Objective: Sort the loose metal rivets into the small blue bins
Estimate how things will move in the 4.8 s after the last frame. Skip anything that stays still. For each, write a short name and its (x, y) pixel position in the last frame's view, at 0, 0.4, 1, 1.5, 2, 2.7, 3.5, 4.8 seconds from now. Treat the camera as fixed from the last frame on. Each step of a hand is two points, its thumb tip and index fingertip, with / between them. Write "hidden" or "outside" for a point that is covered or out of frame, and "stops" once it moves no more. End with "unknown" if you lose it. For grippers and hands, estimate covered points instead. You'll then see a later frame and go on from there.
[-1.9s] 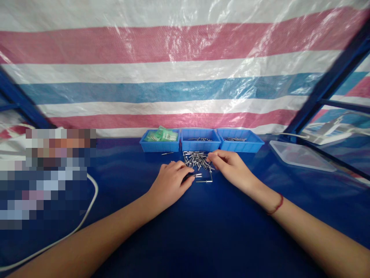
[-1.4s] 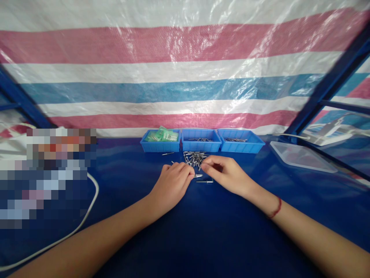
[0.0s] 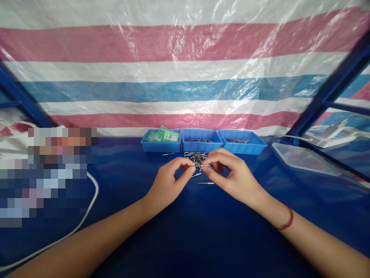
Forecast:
silver metal rivet: (197, 175) (197, 175) (194, 174) (196, 169) (197, 169) (202, 164) (247, 131) hidden
silver metal rivet: (206, 183) (206, 183) (206, 183) (206, 183) (206, 183) (206, 183) (207, 178) (195, 169)
left hand: (193, 169)/(194, 169) (194, 174)/(195, 172) (190, 173)/(189, 177) (195, 172)/(195, 169) (193, 170)/(194, 170) (194, 170)/(195, 168) (200, 185)/(205, 185) (193, 170)/(194, 167)
right hand: (205, 169)/(203, 168) (231, 141)/(229, 142) (231, 143)/(227, 142) (199, 173)/(195, 176) (198, 173)/(196, 176) (205, 166)/(203, 167) (252, 134)/(249, 135) (200, 172)/(198, 178)

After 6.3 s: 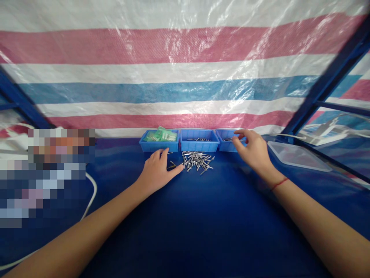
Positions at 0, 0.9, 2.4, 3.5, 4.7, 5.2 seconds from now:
silver metal rivet: hidden (177, 169) (191, 162) hidden hidden hidden
silver metal rivet: hidden hidden hidden (179, 172) (194, 167) (192, 166)
left hand: (181, 166)/(169, 150) (175, 164)/(177, 167) (191, 167)/(192, 165) (179, 171)/(182, 172) (192, 171)/(193, 171) (192, 171)/(192, 162)
right hand: (234, 138)/(233, 133) (208, 158)/(203, 154) (197, 166)/(193, 168) (220, 144)/(221, 141) (197, 168)/(195, 170) (195, 169)/(194, 173)

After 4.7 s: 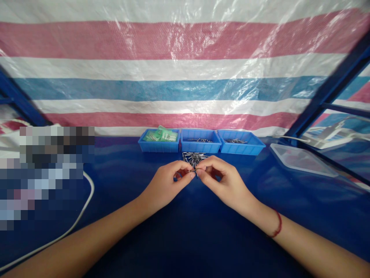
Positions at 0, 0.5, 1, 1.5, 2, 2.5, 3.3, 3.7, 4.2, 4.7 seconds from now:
silver metal rivet: hidden hidden hidden hidden hidden (191, 171) (195, 164) (208, 148) hidden hidden
silver metal rivet: hidden hidden hidden hidden hidden hidden hidden (177, 167) (177, 167) (185, 166)
left hand: (193, 174)/(194, 174) (193, 174)/(193, 164) (190, 175)/(195, 169) (189, 174)/(193, 175) (190, 170)/(190, 173) (190, 164)/(193, 168) (190, 165)/(191, 165) (186, 165)/(188, 160) (173, 167)/(176, 164) (181, 165)/(182, 168)
right hand: (198, 171)/(196, 173) (197, 172)/(195, 176) (242, 137)/(245, 142) (219, 147)/(217, 151) (202, 164)/(201, 166) (192, 175)/(191, 177) (199, 168)/(200, 168) (216, 150)/(215, 151) (232, 139)/(231, 136) (207, 160)/(204, 158)

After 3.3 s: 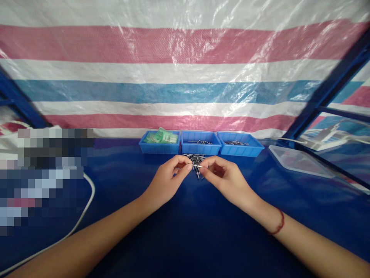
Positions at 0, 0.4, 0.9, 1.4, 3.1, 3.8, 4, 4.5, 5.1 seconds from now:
silver metal rivet: (196, 166) (209, 150) hidden hidden hidden hidden hidden hidden hidden
silver metal rivet: hidden (178, 169) (178, 169) (186, 168) hidden hidden hidden hidden hidden
silver metal rivet: hidden hidden hidden hidden (184, 169) (195, 171) (194, 170) (194, 170) (213, 145)
left hand: (191, 166)/(192, 167) (187, 166)/(189, 161) (174, 169)/(176, 165) (182, 166)/(183, 170) (180, 169)/(182, 171) (192, 172)/(192, 165) (193, 172)/(193, 170) (191, 170)/(191, 170) (189, 169)/(190, 165)
right hand: (200, 169)/(201, 170) (216, 152)/(215, 152) (232, 140)/(231, 138) (208, 162)/(205, 159) (245, 134)/(237, 144) (198, 174)/(193, 176) (198, 175)/(191, 176) (196, 175)/(193, 177) (221, 148)/(218, 149)

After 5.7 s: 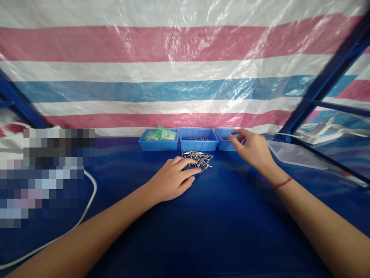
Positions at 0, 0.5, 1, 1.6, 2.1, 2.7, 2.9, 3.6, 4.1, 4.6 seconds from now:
silver metal rivet: hidden (193, 168) (193, 164) (192, 165) (199, 152) hidden hidden hidden hidden hidden
left hand: (193, 178)/(203, 173) (188, 170)/(191, 168) (189, 166)/(193, 164) (191, 168)/(193, 168) (193, 170)/(191, 163) (200, 184)/(207, 178) (198, 183)/(203, 176) (193, 171)/(194, 166) (191, 167)/(193, 167) (190, 166)/(192, 165)
right hand: (231, 137)/(230, 134) (210, 155)/(207, 154) (196, 165)/(195, 166) (197, 165)/(194, 166) (202, 158)/(200, 163) (223, 136)/(219, 147) (213, 145)/(212, 156) (195, 172)/(193, 174) (193, 172)/(192, 173) (198, 165)/(197, 165)

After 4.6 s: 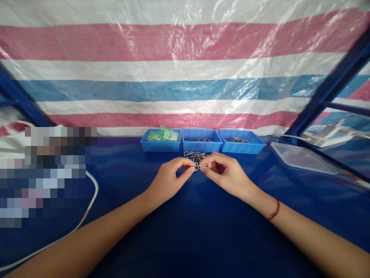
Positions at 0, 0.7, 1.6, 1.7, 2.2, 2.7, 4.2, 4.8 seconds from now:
left hand: (193, 168)/(196, 167) (197, 179)/(202, 174) (194, 169)/(197, 169) (195, 170)/(196, 166) (196, 169)/(198, 169) (193, 169)/(195, 167) (193, 171)/(196, 171) (193, 166)/(197, 162)
right hand: (202, 167)/(201, 167) (237, 136)/(238, 131) (202, 164)/(201, 163) (202, 164)/(200, 163) (201, 166)/(199, 167) (202, 166)/(199, 169) (214, 152)/(212, 160) (200, 167)/(199, 165)

